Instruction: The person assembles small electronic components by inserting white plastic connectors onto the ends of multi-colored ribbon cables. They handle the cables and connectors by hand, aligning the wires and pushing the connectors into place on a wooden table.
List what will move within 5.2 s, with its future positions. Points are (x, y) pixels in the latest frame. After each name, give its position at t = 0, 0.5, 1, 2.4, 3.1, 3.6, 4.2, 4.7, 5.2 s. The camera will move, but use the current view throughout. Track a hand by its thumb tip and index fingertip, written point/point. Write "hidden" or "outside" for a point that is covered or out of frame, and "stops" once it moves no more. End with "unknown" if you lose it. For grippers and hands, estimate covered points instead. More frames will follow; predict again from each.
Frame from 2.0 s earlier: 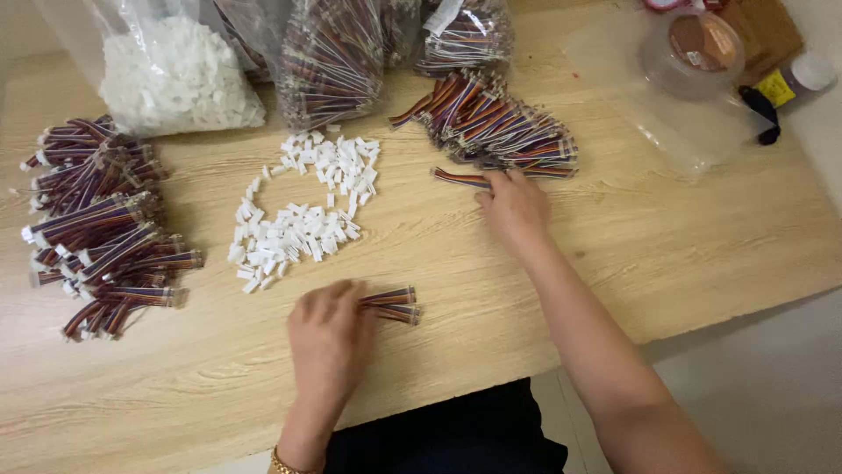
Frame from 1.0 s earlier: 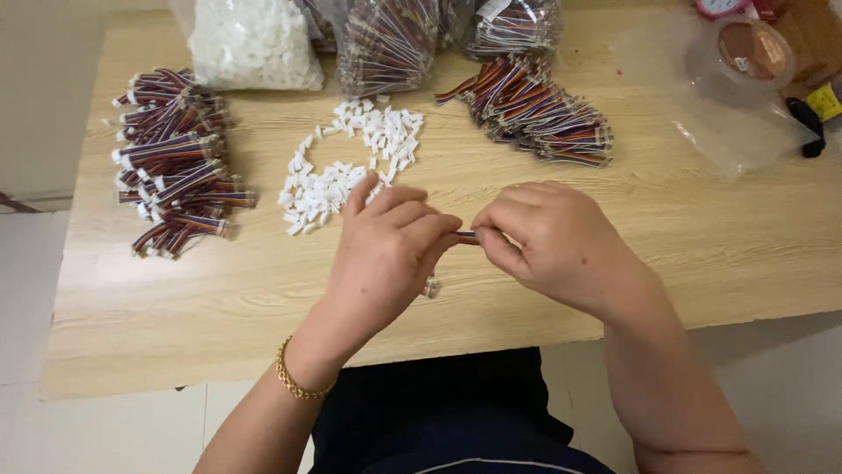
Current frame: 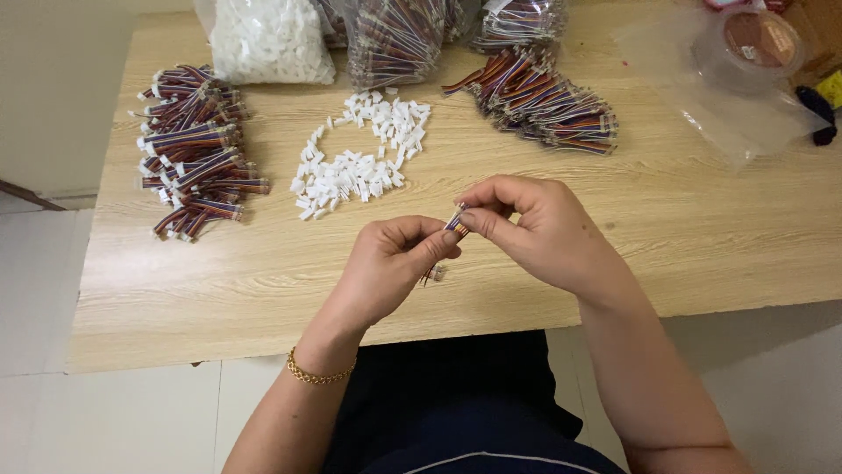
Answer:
multi-colored ribbon cable: (446, 237) (445, 248) (463, 225) (446, 249) (441, 262) (455, 255) (442, 242) (442, 255) (442, 269)
white plastic connector: hidden hidden hidden hidden hidden hidden hidden (385, 237) (415, 262)
left hand: (456, 235)/(461, 238) (457, 236)/(462, 239) (440, 245)/(448, 251) (430, 248)/(435, 246) (429, 257)/(429, 256) (347, 220)/(341, 210) (327, 222)/(318, 215) (382, 239)/(392, 231) (409, 262)/(414, 249)
right hand: (464, 211)/(458, 206) (463, 218)/(456, 211) (489, 204)/(486, 184) (451, 242)/(460, 249) (443, 258)/(450, 270) (458, 253)/(455, 262) (435, 243)/(434, 247) (433, 253)/(431, 259) (433, 267)/(432, 275)

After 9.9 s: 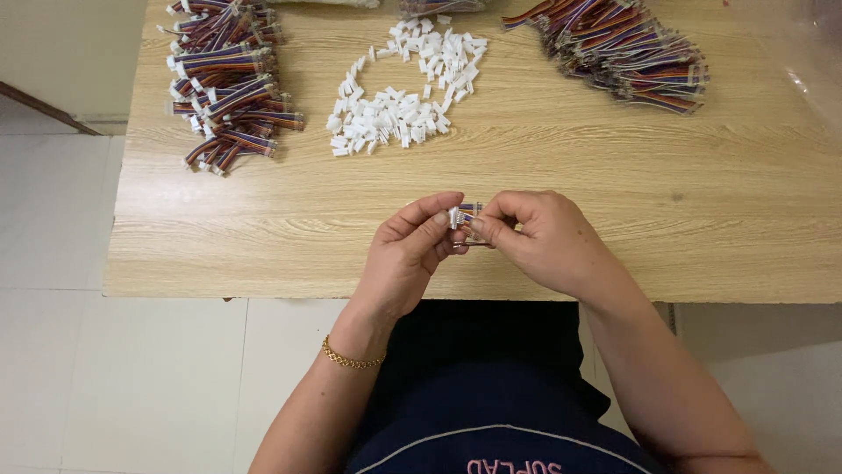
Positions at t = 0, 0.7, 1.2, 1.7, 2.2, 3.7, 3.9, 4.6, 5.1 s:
right hand: (476, 223)/(482, 236) (481, 225)/(488, 236) (481, 221)/(490, 235) (480, 223)/(487, 234) (484, 223)/(492, 235) (476, 224)/(490, 238) (479, 223)/(488, 235) (479, 223)/(492, 234) (483, 222)/(498, 232)

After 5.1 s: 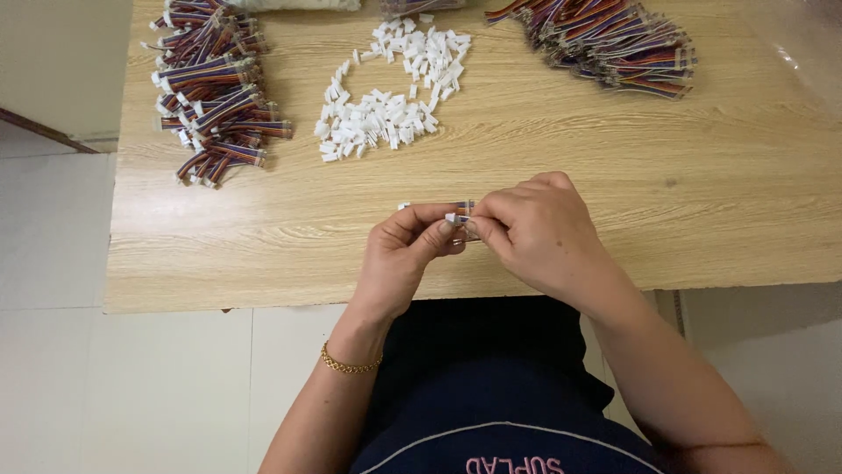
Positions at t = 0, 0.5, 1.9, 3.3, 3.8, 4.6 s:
multi-colored ribbon cable: (470, 225) (471, 222) (471, 230) (453, 242) (452, 242) (450, 249)
white plastic connector: (450, 220) (452, 218) (452, 225) (434, 235) (436, 236) (435, 245)
left hand: (450, 223)/(454, 208) (455, 221)/(458, 207) (455, 228)/(459, 216) (437, 238)/(441, 223) (438, 243)/(437, 227) (438, 248)/(437, 234)
right hand: (473, 221)/(489, 230) (476, 218)/(492, 227) (472, 226)/(489, 236) (456, 238)/(465, 247) (455, 240)/(466, 245) (449, 247)/(464, 251)

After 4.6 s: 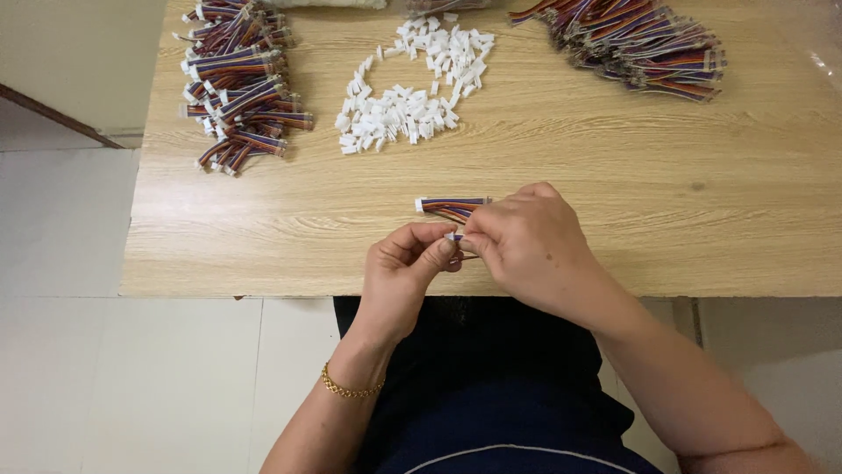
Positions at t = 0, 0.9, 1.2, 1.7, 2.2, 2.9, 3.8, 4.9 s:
multi-colored ribbon cable: (466, 242) (485, 186) (478, 194) (478, 189) (472, 200) (479, 211) (482, 213) (463, 228)
white plastic connector: (450, 238) (432, 169) (429, 179) (431, 172) (430, 180) (447, 200) (449, 202) (443, 229)
left hand: (453, 242)/(453, 228) (415, 190)/(432, 186) (420, 196)/(429, 196) (418, 195)/(426, 200) (419, 199)/(427, 203) (446, 213)/(450, 221) (446, 218)/(452, 222) (435, 226)/(445, 218)
right hand: (465, 239)/(480, 245) (497, 199)/(499, 208) (493, 207)/(497, 214) (491, 199)/(500, 218) (492, 197)/(495, 167) (457, 219)/(466, 225) (463, 226)/(467, 227) (462, 243)/(474, 250)

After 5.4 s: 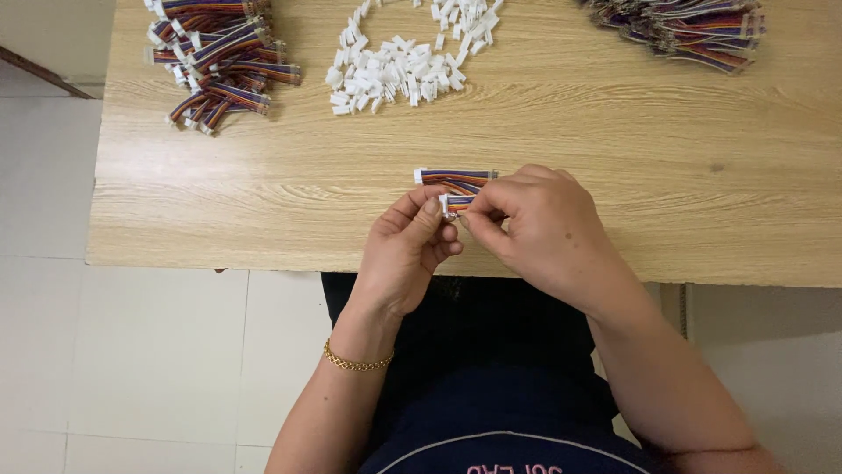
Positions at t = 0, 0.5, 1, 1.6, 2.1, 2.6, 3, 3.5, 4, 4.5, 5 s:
multi-colored ribbon cable: (464, 205) (467, 201) (467, 199) (467, 202) (461, 203) (452, 200) stops
left hand: (436, 200)/(447, 192) (438, 198)/(445, 190) (439, 197)/(443, 189) (439, 198)/(443, 191) (434, 199)/(443, 192) (425, 201)/(429, 188) (427, 199)/(431, 188) (435, 195)/(438, 187) (432, 195)/(434, 184) (430, 201)/(430, 190) (441, 206)/(442, 195)

